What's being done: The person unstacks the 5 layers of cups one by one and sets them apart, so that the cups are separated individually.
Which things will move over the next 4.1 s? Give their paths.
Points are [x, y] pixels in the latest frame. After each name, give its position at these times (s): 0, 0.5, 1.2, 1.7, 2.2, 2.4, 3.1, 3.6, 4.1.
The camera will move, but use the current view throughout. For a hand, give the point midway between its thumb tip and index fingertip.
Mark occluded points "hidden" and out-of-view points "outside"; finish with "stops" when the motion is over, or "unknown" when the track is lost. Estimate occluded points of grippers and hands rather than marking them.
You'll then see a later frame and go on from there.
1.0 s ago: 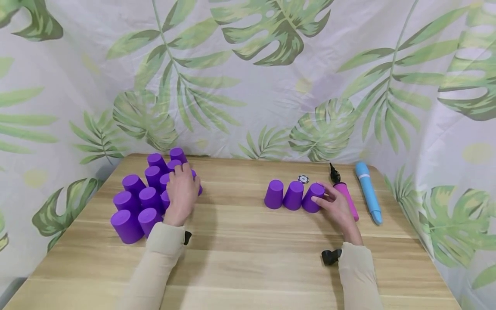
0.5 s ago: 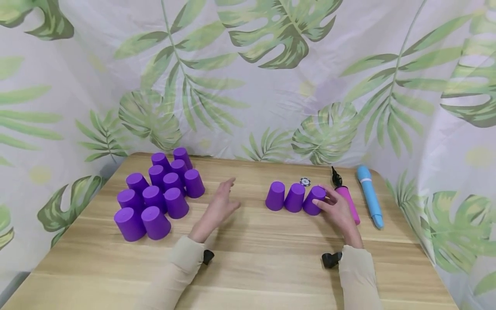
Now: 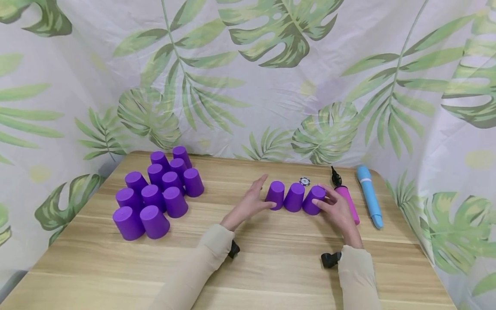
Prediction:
purple plastic cup: [275, 195] [276, 195] [246, 195] [203, 187] [196, 188] [198, 191] stops
left hand: [261, 188] [268, 190] [238, 190] [194, 181] [187, 182] [189, 184] [190, 185] [189, 187] [223, 183]

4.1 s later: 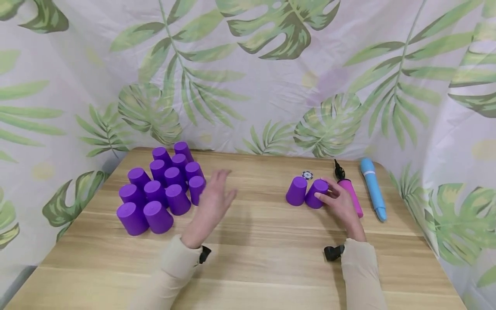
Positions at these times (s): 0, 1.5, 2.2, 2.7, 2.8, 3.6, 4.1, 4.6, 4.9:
purple plastic cup: [296, 191] [295, 192] [245, 193] [203, 197] [199, 199] [189, 211] stops
left hand: [224, 179] [286, 185] [237, 188] [196, 192] [191, 194] [179, 204] [178, 205] stops

